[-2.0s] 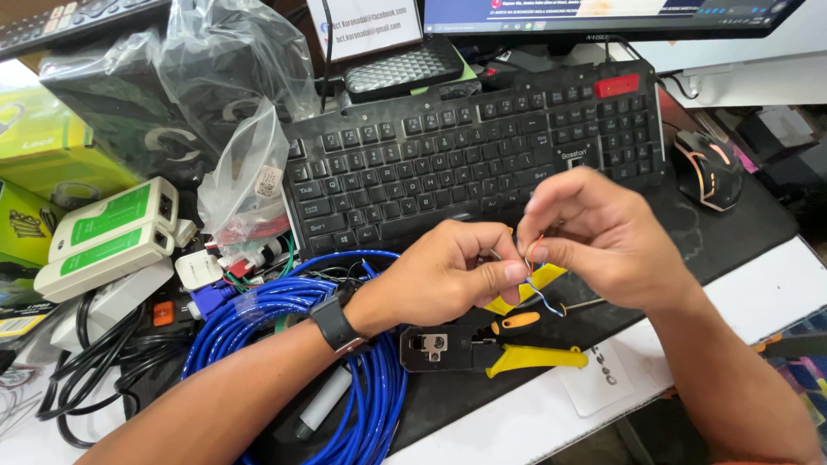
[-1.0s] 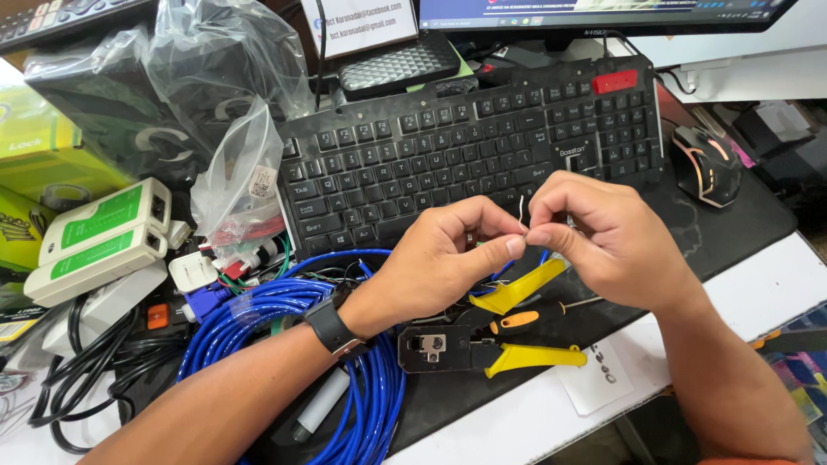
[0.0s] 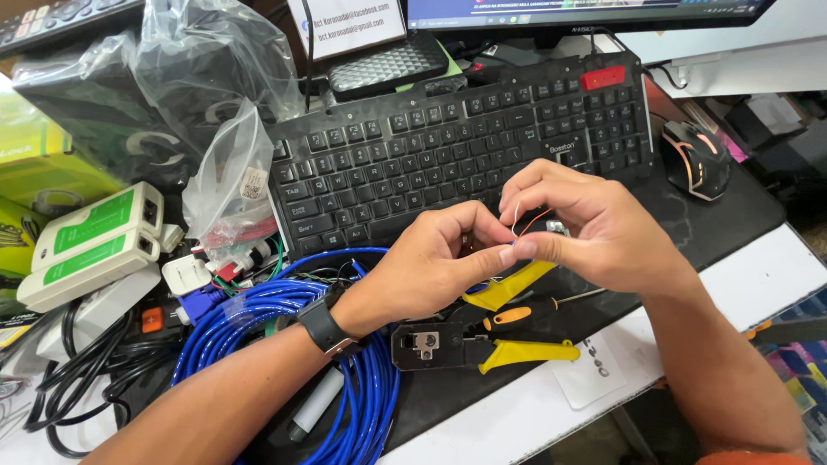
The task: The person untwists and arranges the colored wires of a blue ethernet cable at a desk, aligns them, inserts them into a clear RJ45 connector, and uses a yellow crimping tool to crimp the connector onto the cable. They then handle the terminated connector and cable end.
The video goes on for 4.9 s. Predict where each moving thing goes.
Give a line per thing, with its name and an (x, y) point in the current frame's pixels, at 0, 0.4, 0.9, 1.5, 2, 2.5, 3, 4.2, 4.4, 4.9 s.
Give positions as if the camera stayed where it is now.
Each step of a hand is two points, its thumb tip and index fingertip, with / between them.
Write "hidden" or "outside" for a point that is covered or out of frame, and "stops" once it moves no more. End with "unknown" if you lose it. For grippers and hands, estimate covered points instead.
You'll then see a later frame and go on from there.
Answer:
blue ethernet cable with exposed colored wires: (514, 243) (509, 250) (512, 249) (515, 237) (506, 220) (502, 216) (498, 209) (502, 214) (504, 218) (506, 224)
left hand: (511, 254)/(507, 248) (501, 251)/(510, 251) (507, 258)/(502, 256) (506, 246)/(508, 240) (502, 227)/(509, 223) (494, 221)/(505, 220) (492, 214)/(501, 215) (492, 220)/(502, 218) (494, 223)/(503, 220) (498, 228)/(504, 234)
right hand: (521, 254)/(518, 231) (519, 257)/(514, 247) (507, 222)/(512, 228) (541, 177)/(526, 178) (535, 216)/(537, 195) (506, 241)/(524, 222) (493, 261)/(527, 213) (543, 249)/(545, 220) (533, 231)/(536, 218) (538, 226)/(542, 225)

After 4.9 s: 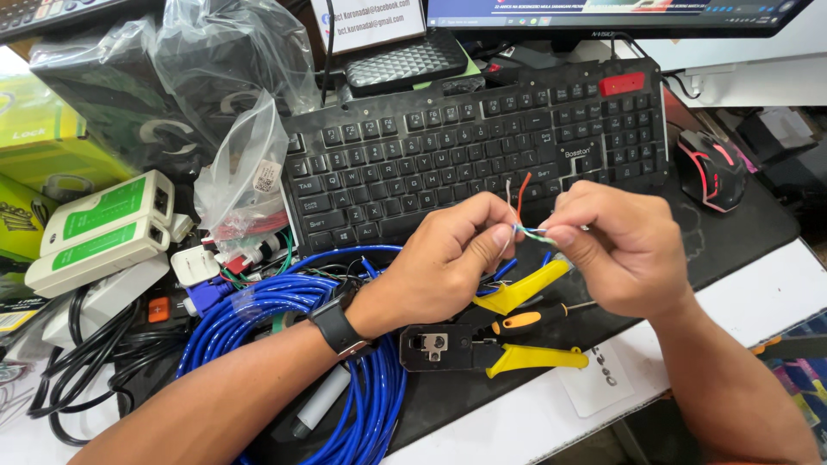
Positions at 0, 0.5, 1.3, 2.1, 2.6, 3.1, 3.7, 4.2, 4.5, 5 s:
blue ethernet cable with exposed colored wires: (517, 227) (513, 214) (516, 231) (521, 247) (515, 230) (516, 234) (525, 253) (512, 217) (506, 208) (522, 246)
left hand: (509, 231)/(515, 238) (507, 218)/(503, 218) (508, 229)/(515, 235) (514, 245)/(522, 258) (509, 234)/(513, 236) (512, 238)/(517, 246) (520, 256)/(526, 256) (505, 224)/(512, 224) (497, 217)/(509, 216) (511, 247)/(523, 255)
right hand: (550, 231)/(553, 230) (514, 243)/(526, 231) (554, 227)/(547, 226) (532, 223)/(546, 229) (554, 222)/(543, 211) (581, 219)/(550, 214) (591, 258)/(562, 247) (574, 209)/(544, 212) (575, 210)/(542, 200) (551, 207)/(536, 226)

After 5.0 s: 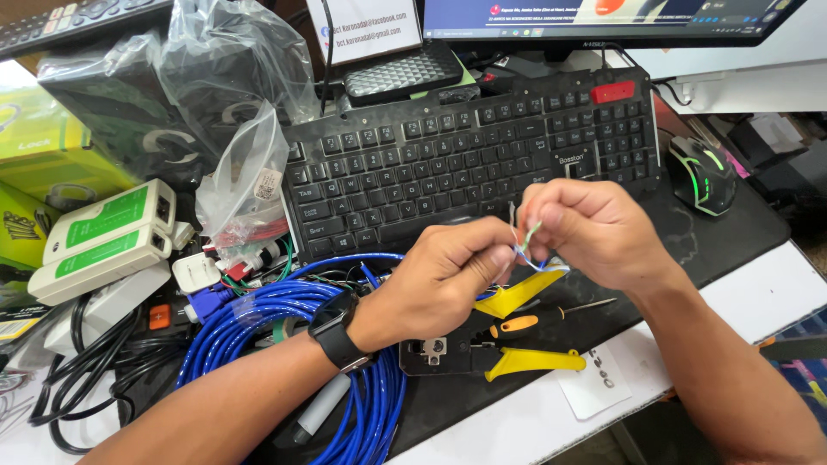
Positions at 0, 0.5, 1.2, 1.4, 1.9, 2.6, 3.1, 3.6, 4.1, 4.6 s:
blue ethernet cable with exposed colored wires: (518, 251) (508, 241) (506, 243) (507, 243) (499, 229) (498, 228) (499, 229) (504, 237) (507, 237) (501, 229)
left hand: (508, 251)/(519, 259) (499, 236)/(504, 266) (498, 236)/(508, 263) (499, 237)/(508, 266) (489, 223)/(502, 251) (488, 223)/(500, 252) (489, 224)/(502, 252) (494, 232)/(510, 254) (498, 233)/(512, 257) (491, 224)/(506, 251)
right hand: (547, 212)/(532, 231) (527, 226)/(534, 220) (550, 235)/(542, 230) (540, 243)/(545, 237) (561, 214)/(543, 199) (569, 227)/(542, 217) (547, 240)/(537, 225) (557, 235)/(544, 223) (527, 235)/(546, 225) (531, 241)/(535, 227)

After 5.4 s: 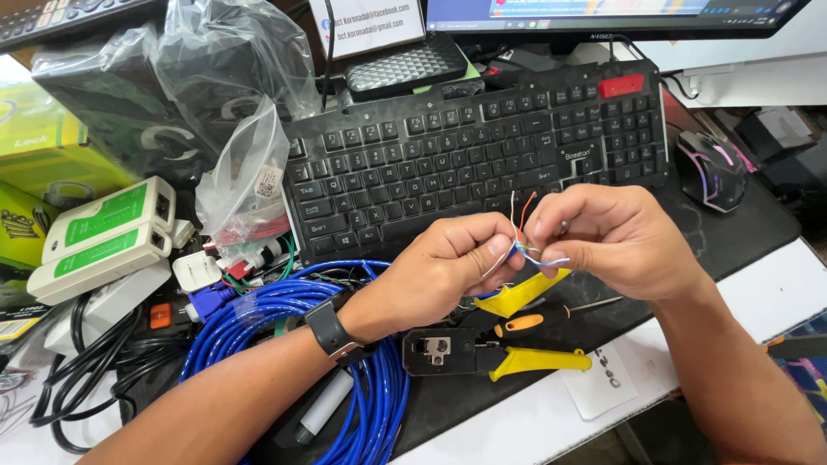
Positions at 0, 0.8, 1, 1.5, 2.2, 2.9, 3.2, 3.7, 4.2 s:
blue ethernet cable with exposed colored wires: (514, 247) (492, 260) (496, 266) (495, 240) (496, 242) (510, 275) (504, 255) (498, 242) (504, 251)
left hand: (508, 241)/(519, 266) (535, 261)/(515, 286) (528, 276)/(519, 291) (528, 251)/(500, 253) (526, 254)/(493, 247) (539, 295)/(508, 269) (535, 268)/(515, 257) (519, 261)/(502, 242) (531, 268)/(504, 253)
right hand: (552, 250)/(543, 236) (519, 261)/(531, 244) (521, 261)/(535, 245) (548, 245)/(550, 223) (542, 240)/(529, 239) (536, 242)/(531, 231) (531, 238)/(541, 218) (529, 256)/(529, 246) (536, 237)/(535, 225)

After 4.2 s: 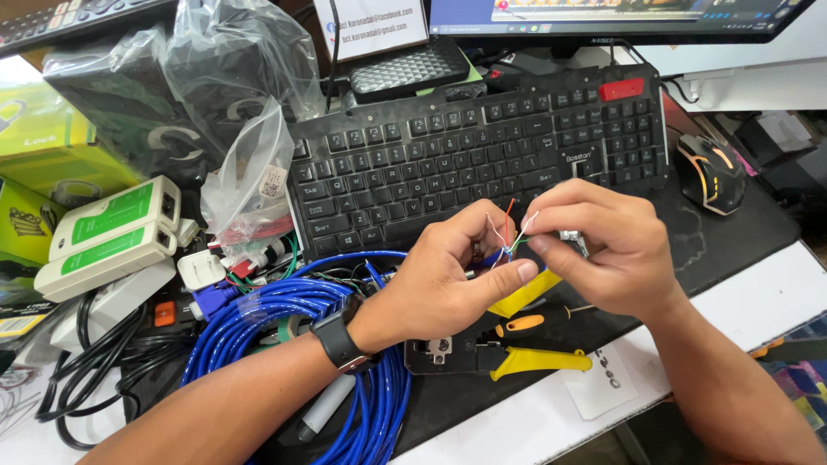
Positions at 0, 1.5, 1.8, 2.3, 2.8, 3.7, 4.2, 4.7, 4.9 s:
blue ethernet cable with exposed colored wires: (505, 252) (531, 258) (525, 252) (510, 232) (521, 251) (495, 210) (498, 211) (513, 230) (516, 241)
left hand: (532, 269)/(505, 254) (503, 255)/(520, 254) (507, 251)/(516, 250) (506, 240)/(507, 233) (507, 253)/(518, 249) (493, 226)/(495, 217) (497, 228)/(491, 220) (508, 247)/(507, 237) (510, 253)/(509, 246)
right hand: (537, 238)/(536, 226) (539, 223)/(533, 234) (547, 206)/(536, 211) (541, 235)/(529, 233) (528, 235)/(533, 239) (585, 194)/(532, 230) (546, 228)/(523, 236) (569, 207)/(536, 230) (555, 215)/(537, 234)

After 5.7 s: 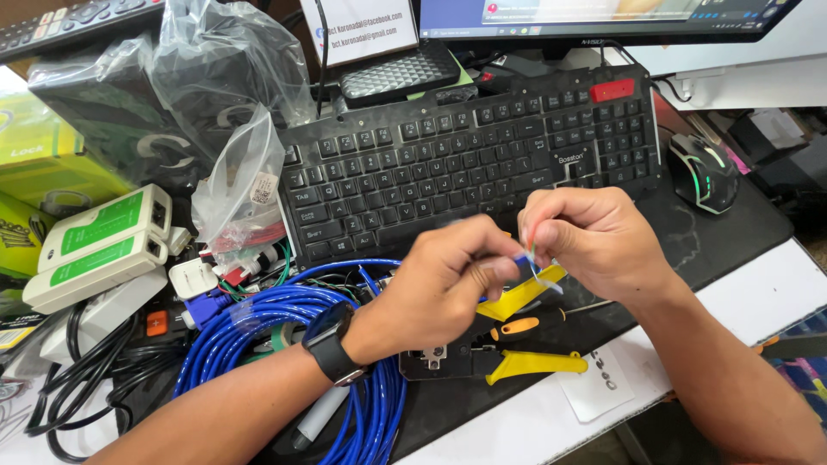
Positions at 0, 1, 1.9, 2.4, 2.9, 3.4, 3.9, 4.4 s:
blue ethernet cable with exposed colored wires: (523, 258) (498, 214) (504, 224) (497, 215) (502, 222) (495, 212) (505, 222) (509, 226)
left hand: (509, 266)/(514, 264) (494, 231)/(495, 222) (500, 239)/(502, 224) (495, 230)/(497, 219) (497, 235)/(500, 222) (491, 226)/(493, 210) (500, 240)/(504, 225) (501, 240)/(504, 225)
right hand: (544, 233)/(533, 240) (559, 221)/(526, 240) (558, 227)/(532, 241) (554, 239)/(530, 238) (553, 244)/(531, 245) (532, 250)/(520, 252) (548, 221)/(536, 209) (535, 252)/(530, 244)

